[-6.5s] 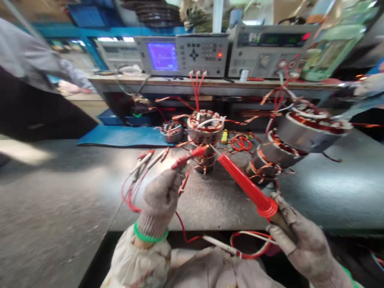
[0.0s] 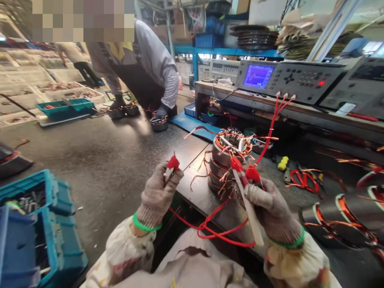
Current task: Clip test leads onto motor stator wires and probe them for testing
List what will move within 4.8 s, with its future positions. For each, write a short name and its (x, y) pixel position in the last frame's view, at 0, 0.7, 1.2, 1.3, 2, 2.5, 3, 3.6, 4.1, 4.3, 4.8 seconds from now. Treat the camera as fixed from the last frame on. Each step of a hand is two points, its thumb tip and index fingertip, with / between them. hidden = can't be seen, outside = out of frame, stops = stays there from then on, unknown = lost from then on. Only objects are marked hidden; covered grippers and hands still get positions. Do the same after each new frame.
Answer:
red alligator clip with white sleeve: hidden (183, 137) (182, 138) (182, 136) (190, 168) (184, 159) (184, 156) (182, 155) (187, 155) (189, 177) (187, 165)
red alligator clip with long white sleeve: (238, 170) (232, 163) (232, 163) (232, 163) (229, 159) (232, 184) (233, 181) (233, 181) (233, 181) (230, 183) (236, 201)
red alligator clip with white sleeve: (253, 174) (269, 145) (270, 145) (270, 144) (243, 169) (244, 189) (261, 152) (259, 152) (263, 147) (243, 197) (247, 207)
right hand: (242, 187)/(239, 190) (265, 145)/(264, 144) (265, 146)/(266, 144) (265, 146)/(265, 144) (240, 178)/(233, 174) (239, 199)/(240, 204) (256, 154)/(258, 152) (256, 152)/(256, 152) (257, 155)/(257, 154) (239, 201)/(241, 187) (232, 209)/(231, 206)

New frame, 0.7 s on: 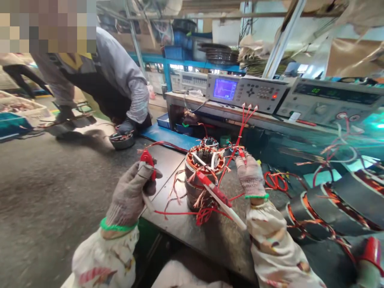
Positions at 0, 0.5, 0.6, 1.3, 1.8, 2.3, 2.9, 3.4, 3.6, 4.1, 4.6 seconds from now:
red alligator clip with white sleeve: (147, 162) (147, 162) (147, 160) (161, 196) (153, 186) (152, 182) (150, 182) (156, 181) (161, 206) (157, 192) (156, 188)
red alligator clip with long white sleeve: (207, 184) (207, 184) (207, 184) (202, 183) (210, 207) (210, 204) (210, 204) (210, 204) (207, 206) (216, 226) (208, 217)
red alligator clip with white sleeve: (242, 155) (243, 155) (242, 154) (216, 195) (222, 211) (236, 162) (235, 162) (237, 157) (222, 219) (228, 229) (226, 203)
left hand: (155, 165)/(154, 167) (155, 163)/(155, 166) (154, 164)/(155, 165) (161, 205)/(160, 196) (160, 192)/(153, 189) (159, 189)/(154, 185) (158, 186)/(151, 185) (160, 191)/(154, 187) (164, 212)/(158, 205) (162, 195)/(160, 194) (162, 195)/(158, 191)
right hand: (238, 157)/(238, 154) (238, 157)/(239, 154) (238, 157)/(239, 154) (212, 209)/(207, 200) (218, 225)/(220, 229) (231, 166)/(234, 162) (232, 162)/(233, 161) (233, 166)/(233, 165) (218, 226)/(220, 207) (213, 236)/(212, 231) (226, 200)/(225, 195)

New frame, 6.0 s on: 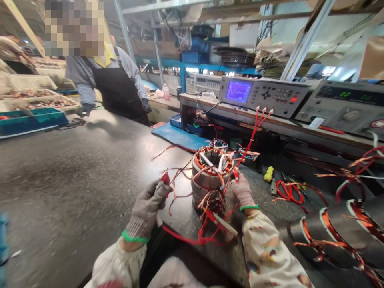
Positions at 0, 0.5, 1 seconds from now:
red alligator clip with white sleeve: (164, 180) (180, 223) (171, 211)
red alligator clip with long white sleeve: (213, 217) (211, 220) (211, 225)
red alligator clip with white sleeve: (236, 174) (218, 220) (218, 227)
left hand: (172, 181)/(170, 184) (185, 227)/(185, 230) (176, 214)/(175, 212)
right hand: (231, 175)/(229, 172) (209, 231)/(209, 212) (212, 233)/(212, 219)

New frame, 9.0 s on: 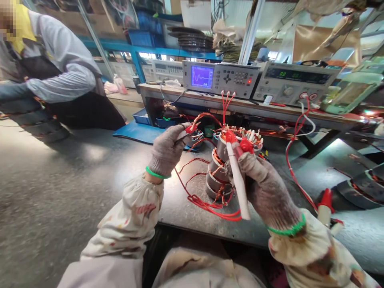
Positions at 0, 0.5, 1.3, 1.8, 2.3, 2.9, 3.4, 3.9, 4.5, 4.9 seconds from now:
red alligator clip with white sleeve: (190, 130) (188, 127) (187, 127) (176, 152) (195, 160) (196, 161) (195, 163) (196, 162) (195, 181) (187, 179)
red alligator clip with long white sleeve: (231, 142) (231, 142) (231, 142) (231, 142) (240, 180) (226, 177) (226, 177) (226, 177) (224, 177) (233, 202)
red alligator clip with white sleeve: (247, 146) (281, 141) (282, 137) (268, 176) (261, 189) (262, 177) (265, 162) (267, 163) (238, 194) (249, 214)
left hand: (191, 136)/(191, 126) (195, 133)/(189, 130) (193, 134)/(188, 134) (181, 162)/(179, 161) (201, 163)/(198, 165) (203, 166)/(198, 166) (202, 166)/(200, 170) (204, 168)/(201, 171) (200, 184)/(198, 188) (195, 183)/(191, 184)
right hand: (242, 156)/(235, 170) (277, 146)/(278, 140) (276, 143)/(277, 138) (246, 175)/(253, 164) (241, 208)/(242, 206) (259, 178)/(262, 171) (260, 165)/(259, 163) (260, 165)/(260, 162) (230, 203)/(230, 184) (238, 217)/(235, 205)

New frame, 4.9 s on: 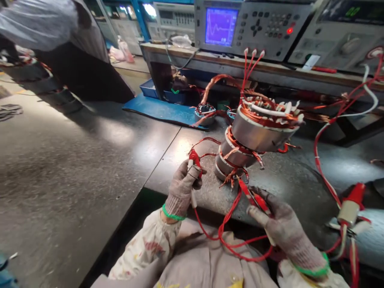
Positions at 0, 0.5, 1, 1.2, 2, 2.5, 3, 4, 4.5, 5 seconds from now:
red alligator clip with white sleeve: (194, 159) (199, 160) (202, 157) (201, 158) (197, 178) (197, 173) (197, 170) (195, 169) (196, 170) (205, 191)
red alligator clip with long white sleeve: (245, 190) (243, 178) (243, 178) (243, 178) (240, 183) (237, 200) (228, 194) stops
red alligator clip with white sleeve: (260, 202) (273, 161) (271, 171) (271, 175) (267, 195) (247, 209) (237, 203) (258, 167) (259, 167) (239, 201)
left hand: (202, 165)/(198, 165) (209, 167)/(202, 163) (213, 163)/(204, 166) (211, 164)/(205, 168) (206, 182)/(202, 182) (205, 174)/(200, 176) (205, 173)/(200, 174) (204, 171)/(199, 174) (204, 171)/(200, 174) (216, 194)/(212, 192)
right hand: (248, 204)/(245, 190) (266, 164)/(268, 157) (263, 147)/(256, 146) (263, 148)/(256, 145) (253, 192)/(256, 180) (237, 209)/(234, 199) (232, 203)/(231, 193) (254, 168)/(251, 164) (253, 168)/(252, 165) (229, 205)/(229, 193)

